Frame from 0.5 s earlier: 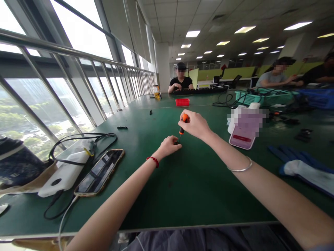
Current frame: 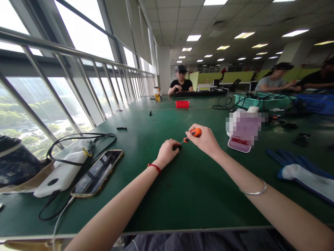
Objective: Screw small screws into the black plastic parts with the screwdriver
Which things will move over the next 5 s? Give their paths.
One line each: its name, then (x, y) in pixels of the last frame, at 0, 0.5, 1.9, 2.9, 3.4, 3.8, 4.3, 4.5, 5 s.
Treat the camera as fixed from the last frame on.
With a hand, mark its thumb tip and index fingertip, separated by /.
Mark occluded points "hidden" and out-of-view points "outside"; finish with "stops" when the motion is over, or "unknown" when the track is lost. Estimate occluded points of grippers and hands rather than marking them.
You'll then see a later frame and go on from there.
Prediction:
orange-handled screwdriver: (190, 137) (199, 141) (197, 142) (195, 140) (198, 143) (198, 143) (191, 144) (190, 145) (190, 148)
right hand: (187, 134)/(190, 137) (199, 138)/(201, 142) (196, 136)/(200, 132) (194, 141)/(199, 131) (192, 139)/(198, 133) (193, 138)/(195, 138) (187, 148)/(185, 146) (187, 149)/(185, 147) (186, 152)/(185, 150)

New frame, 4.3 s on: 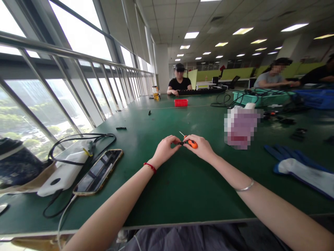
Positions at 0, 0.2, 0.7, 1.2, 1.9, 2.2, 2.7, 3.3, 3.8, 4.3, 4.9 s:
orange-handled screwdriver: (189, 142) (188, 142) (188, 145) (188, 144) (188, 143) (194, 136) (195, 138) (195, 139) (195, 139) (197, 139) (187, 139)
right hand: (185, 145)/(184, 143) (185, 147)/(184, 144) (184, 150)/(183, 148) (184, 148)/(183, 146) (183, 148)/(183, 146) (191, 138)/(191, 133) (190, 136)/(194, 140) (190, 136)/(194, 140) (190, 136)/(196, 132) (193, 132)/(194, 140) (183, 146)/(181, 142)

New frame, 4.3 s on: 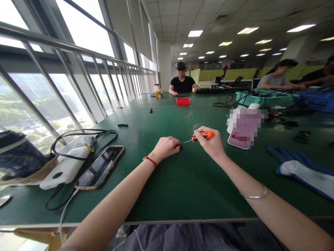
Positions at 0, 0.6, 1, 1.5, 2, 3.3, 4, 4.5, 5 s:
orange-handled screwdriver: (200, 137) (189, 138) (190, 139) (201, 132) (199, 134) (197, 138) (197, 137) (205, 127) (193, 136)
small black plastic part: (180, 146) (181, 142) (182, 142) (178, 146) (177, 147) (127, 139) (127, 140) (173, 143) (178, 145)
left hand: (178, 146)/(179, 147) (181, 144)/(181, 144) (182, 143)/(182, 142) (177, 149)/(178, 150) (178, 149)/(179, 149) (128, 138)/(124, 139) (128, 141)/(124, 141) (174, 145)/(175, 144) (178, 148)/(179, 146)
right hand: (196, 131)/(197, 138) (185, 144)/(184, 141) (187, 144)/(186, 142) (198, 134)/(196, 134) (196, 137)/(195, 137) (194, 140)/(192, 140) (193, 139)/(191, 140) (203, 126)/(206, 125) (190, 136)/(193, 135)

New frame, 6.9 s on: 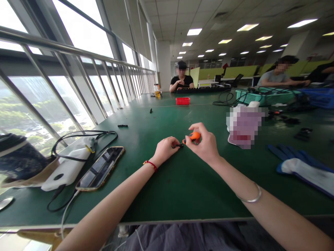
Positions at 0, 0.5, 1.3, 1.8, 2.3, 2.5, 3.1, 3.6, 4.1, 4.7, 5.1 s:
right hand: (187, 138)/(190, 132) (185, 139)/(189, 128) (185, 138)/(190, 129) (186, 138)/(188, 133) (185, 137)/(187, 136) (184, 140)/(189, 130) (186, 137)/(190, 142) (193, 134)/(195, 140) (192, 135)/(195, 138) (191, 134)/(197, 128) (191, 132)/(199, 126)

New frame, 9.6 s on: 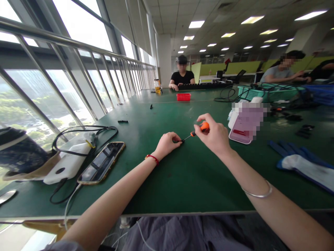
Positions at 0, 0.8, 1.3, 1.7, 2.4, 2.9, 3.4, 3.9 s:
orange-handled screwdriver: (197, 131) (197, 131) (198, 134) (197, 134) (196, 134) (195, 132) (187, 137) (188, 136)
right hand: (196, 127)/(198, 125) (196, 128)/(200, 120) (195, 128)/(199, 126) (194, 129)/(197, 127) (193, 131)/(194, 129) (190, 136)/(189, 134) (185, 142)/(183, 140) (187, 141)/(184, 139)

